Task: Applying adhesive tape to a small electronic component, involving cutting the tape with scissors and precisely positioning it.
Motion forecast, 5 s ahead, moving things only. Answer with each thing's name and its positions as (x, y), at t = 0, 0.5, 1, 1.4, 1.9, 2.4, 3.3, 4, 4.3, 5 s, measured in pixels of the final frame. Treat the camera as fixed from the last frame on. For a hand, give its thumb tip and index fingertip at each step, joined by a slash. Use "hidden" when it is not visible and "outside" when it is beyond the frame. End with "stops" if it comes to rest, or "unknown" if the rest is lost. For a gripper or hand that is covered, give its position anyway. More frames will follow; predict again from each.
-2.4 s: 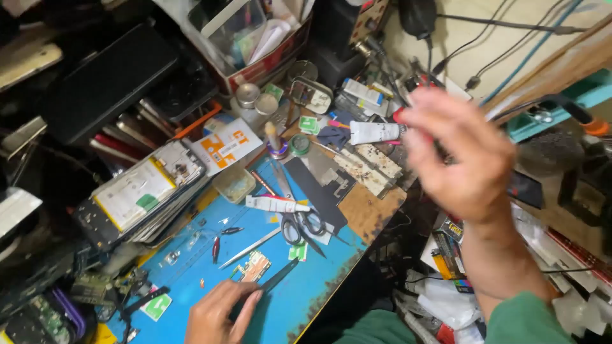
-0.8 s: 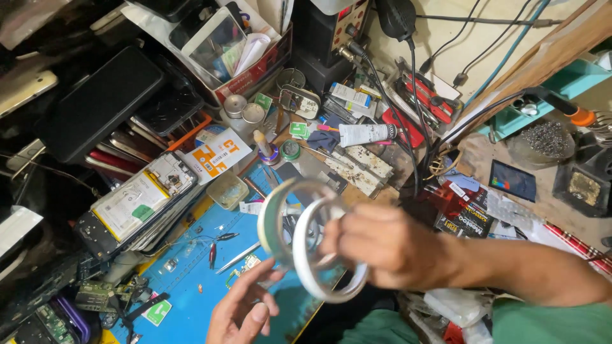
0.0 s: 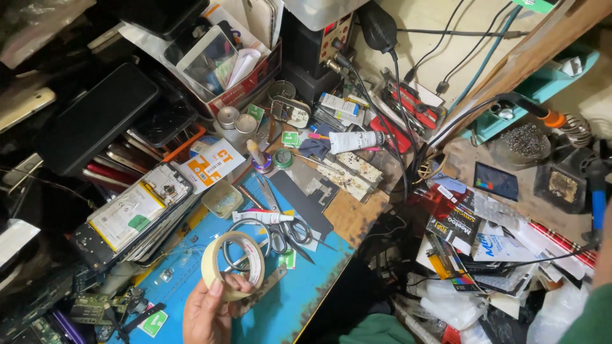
cream masking tape roll: (232, 266) (224, 264) (218, 264) (214, 276) (193, 285) (201, 280) (204, 279) (202, 278) stops
left hand: (218, 280)/(238, 285) (217, 282)/(221, 266) (217, 288)/(214, 262) (238, 300)/(231, 278) (234, 289)/(221, 282) (235, 291)/(222, 281) stops

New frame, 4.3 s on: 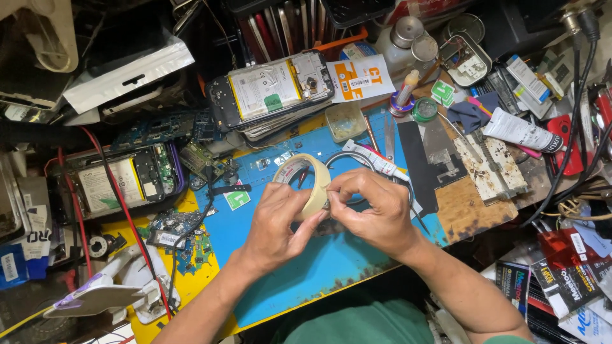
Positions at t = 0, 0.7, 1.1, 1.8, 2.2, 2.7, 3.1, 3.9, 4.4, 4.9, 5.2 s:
cream masking tape roll: (302, 185) (300, 184) (309, 188) (312, 188) (307, 185) (314, 189) (298, 178) (308, 178) (285, 173) (282, 174) (280, 175)
flat dark metal strip: hidden hidden hidden hidden hidden hidden (335, 227) (332, 229) (311, 193) (313, 192) (315, 200)
left hand: (323, 212)/(318, 197) (324, 213)/(319, 197) (329, 218)/(325, 198) (330, 221)/(327, 201) (326, 217)/(323, 198) (329, 224)/(328, 204) (313, 203)/(309, 187) (318, 213)/(324, 185) (305, 202)/(307, 212) (307, 204)/(311, 207) (312, 205)/(317, 204)
right hand: (327, 192)/(343, 204) (330, 190)/(345, 214) (341, 196)/(359, 205) (340, 197)/(343, 200) (335, 196)/(333, 198) (343, 196)/(347, 202) (360, 220)/(358, 217) (360, 213)/(352, 214) (344, 196)/(344, 180) (310, 216)/(318, 218) (313, 208)/(315, 211)

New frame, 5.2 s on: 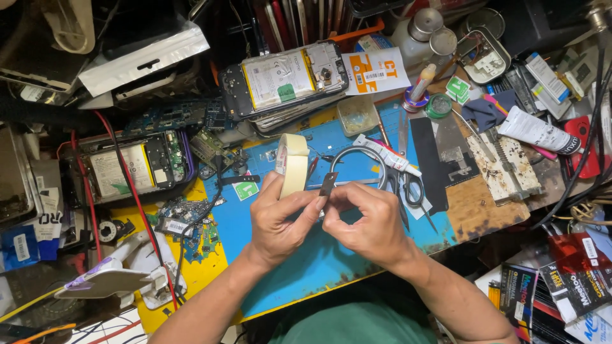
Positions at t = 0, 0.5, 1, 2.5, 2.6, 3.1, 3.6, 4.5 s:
cream masking tape roll: (292, 166) (289, 170) (289, 170) (345, 169) (346, 169) (344, 168) (342, 170) (336, 175)
flat dark metal strip: (325, 193) (326, 190) (324, 192) (317, 181) (317, 181) (316, 181) (307, 175) (308, 180)
left hand: (323, 198)/(328, 197) (319, 196)/(323, 195) (318, 200)/(323, 202) (316, 195)/(306, 208) (317, 198)/(306, 211) (314, 195)/(315, 183) (308, 184)/(308, 184) (314, 185)/(308, 185)
right hand: (324, 201)/(325, 204) (322, 201)/(326, 202) (343, 189)/(350, 194) (331, 180)/(335, 157) (330, 180)/(333, 157) (329, 179)/(330, 157) (328, 181)/(330, 160) (322, 186)/(323, 165)

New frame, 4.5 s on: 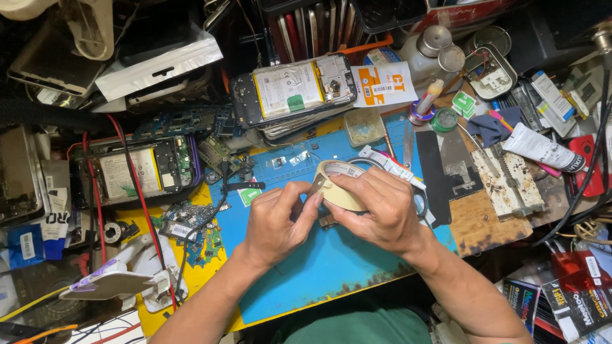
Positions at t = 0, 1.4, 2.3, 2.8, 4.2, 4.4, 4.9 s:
flat dark metal strip: (314, 190) (326, 201) (319, 191) (311, 197) (318, 198) (312, 201) (322, 186)
left hand: (320, 196)/(314, 195) (324, 206)/(327, 202) (306, 190)/(311, 208) (322, 198)/(314, 202) (316, 191)/(316, 217) (324, 200)/(313, 199) (318, 196)/(321, 179)
right hand: (328, 197)/(330, 176) (333, 208)/(336, 193) (335, 208)/(327, 177) (334, 206)/(327, 173) (331, 211)/(324, 179) (331, 209)/(326, 176) (332, 211)/(332, 161)

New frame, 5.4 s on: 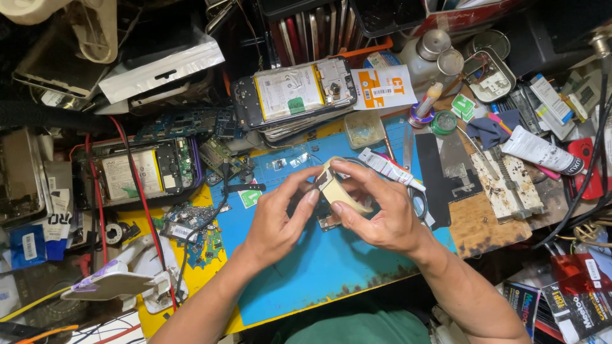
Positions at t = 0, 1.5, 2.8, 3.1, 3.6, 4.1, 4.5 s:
cream masking tape roll: (344, 189) (338, 191) (332, 192) (324, 209) (324, 215) (319, 211) (316, 202)
flat dark metal strip: (315, 184) (306, 186) (297, 199) hidden hidden hidden (287, 223)
left hand: (313, 194)/(321, 169) (307, 189)/(305, 186) (308, 192)/(310, 164) (308, 191)/(313, 176) (312, 191)/(315, 178) (301, 190)/(305, 178) (298, 185)/(299, 181)
right hand: (333, 205)/(331, 161) (326, 208)/(325, 172) (353, 205)/(343, 162) (343, 208)/(338, 170) (331, 212)/(331, 206) (358, 238)/(356, 229) (377, 252)/(380, 249)

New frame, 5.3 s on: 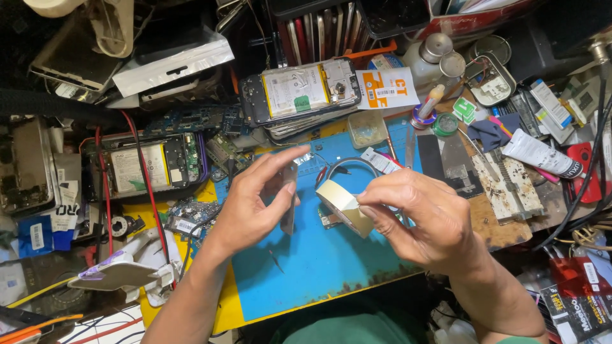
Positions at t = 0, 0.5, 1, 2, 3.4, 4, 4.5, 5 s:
cream masking tape roll: (345, 208) (350, 218) (340, 211) (324, 202) stops
flat dark metal strip: (289, 199) (318, 203) (313, 214) (297, 206) stops
black-handled scissors: (409, 162) (409, 162) (409, 162) (408, 179) (429, 181) (398, 203) (404, 194) (406, 192)
small white glue tube: (384, 163) (384, 163) (384, 163) (389, 179) (371, 211) stops
left hand: (290, 184)/(307, 149) (345, 218)/(344, 187) (327, 196)/(339, 188) (312, 179)/(322, 174) stops
right hand: (363, 206)/(363, 197) (353, 194)/(346, 186) (402, 182)/(399, 159) (387, 211)/(412, 152) (441, 210)/(434, 170) (424, 205)/(384, 192) (420, 218)/(405, 182) (423, 215)/(405, 180)

